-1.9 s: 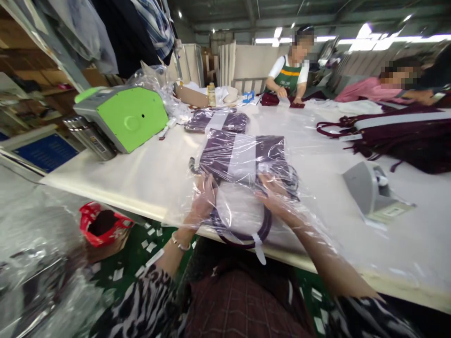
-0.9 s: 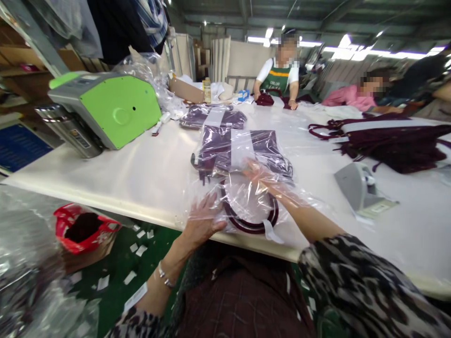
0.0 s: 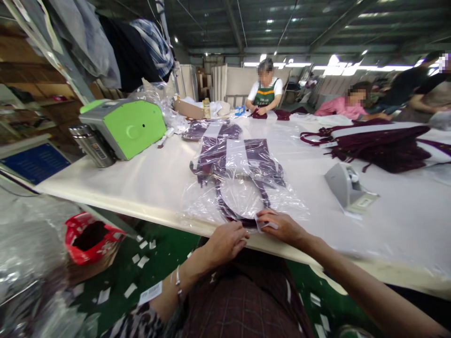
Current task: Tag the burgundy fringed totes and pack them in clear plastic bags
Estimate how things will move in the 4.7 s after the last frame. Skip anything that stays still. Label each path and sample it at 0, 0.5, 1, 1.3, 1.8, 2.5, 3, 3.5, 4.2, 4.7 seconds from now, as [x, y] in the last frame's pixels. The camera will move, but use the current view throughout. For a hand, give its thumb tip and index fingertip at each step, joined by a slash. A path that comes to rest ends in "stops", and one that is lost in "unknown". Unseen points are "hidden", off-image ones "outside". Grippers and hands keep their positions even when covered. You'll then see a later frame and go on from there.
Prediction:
clear plastic bag: [240, 183] [237, 182] [237, 181] [237, 180] [239, 183] [235, 182] [236, 182] [238, 182] [238, 189] [236, 196]
white hang tag: [264, 223] [245, 203] [240, 202] [243, 208] hidden hidden [237, 208] [233, 194] [243, 228] [250, 252]
left hand: [243, 243]/[247, 240] [248, 210]/[248, 216] [255, 216]/[255, 224] [247, 210]/[249, 218] [241, 203]/[236, 208] [238, 219]/[238, 219] [241, 220]/[242, 219] [231, 215]/[238, 212] [164, 213]/[163, 207] [158, 239]/[153, 249]
right hand: [262, 226]/[259, 229] [244, 203]/[243, 210] [243, 200]/[239, 204] [250, 209]/[247, 209] [239, 214]/[244, 227] [238, 210]/[244, 220] [235, 201]/[241, 212] [231, 183]/[229, 192] [330, 224]/[332, 222] [314, 265]/[320, 285]

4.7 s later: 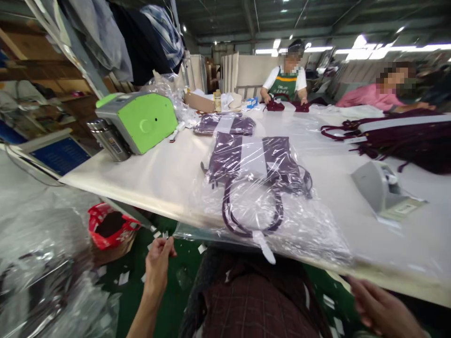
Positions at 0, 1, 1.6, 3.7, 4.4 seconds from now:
clear plastic bag: [254, 195] [254, 191] [254, 192] [253, 191] [254, 185]
white hang tag: [268, 253] [256, 204] [259, 203] [274, 167] [274, 167]
left hand: [175, 236]/[170, 245] [257, 234]/[254, 230] [252, 237]/[250, 238] [225, 238]/[229, 239] [236, 159]/[233, 152]
right hand: [344, 275]/[350, 297] [255, 216]/[258, 225] [250, 206]/[251, 210] [295, 204]/[287, 190] [232, 174]/[232, 166]

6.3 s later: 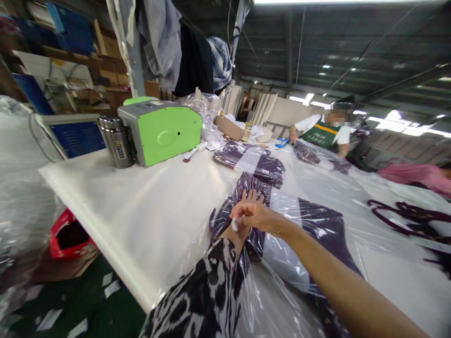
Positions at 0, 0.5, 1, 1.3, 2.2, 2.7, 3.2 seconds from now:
burgundy fringed tote: [288, 239] [288, 239] [288, 239] [288, 239] [287, 236] [288, 240] [303, 247]
clear plastic bag: [285, 268] [285, 268] [285, 268] [285, 268] [280, 289] [272, 287] [284, 279]
white barcode sticker: [235, 223] [260, 195] [257, 195] [256, 195] [262, 192] stops
right hand: [237, 218]/[238, 217] [257, 193]/[262, 195] [256, 195]/[260, 196] [256, 195]/[260, 194] [286, 229]/[290, 213] [294, 259]/[303, 243] [311, 324]/[313, 278]

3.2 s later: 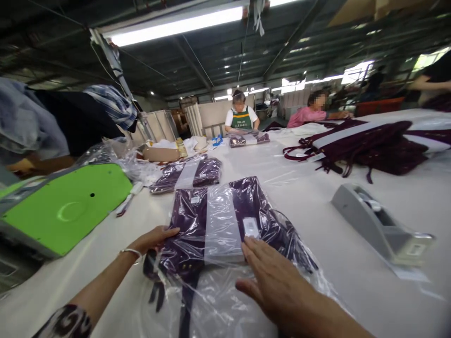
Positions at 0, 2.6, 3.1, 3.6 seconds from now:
burgundy fringed tote: [223, 228] [198, 257] stops
clear plastic bag: [225, 263] [217, 298] [219, 296] [233, 278]
white hang tag: [251, 227] hidden hidden [228, 257]
left hand: [183, 230]/[179, 239] outside outside outside

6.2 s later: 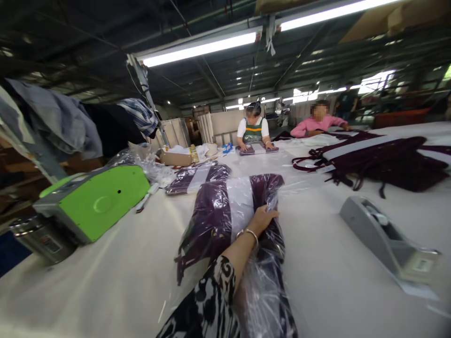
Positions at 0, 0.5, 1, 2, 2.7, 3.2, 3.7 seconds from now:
burgundy fringed tote: [240, 216] [246, 222] [242, 227] [246, 241] [246, 241] [245, 240] [243, 238]
clear plastic bag: [238, 249] [247, 264] [257, 262] [260, 283] [258, 292] [255, 284] [248, 285]
left hand: [279, 213]/[278, 215] [247, 231]/[248, 224] [245, 238]/[245, 222] outside outside outside/[185, 320] outside/[165, 318]

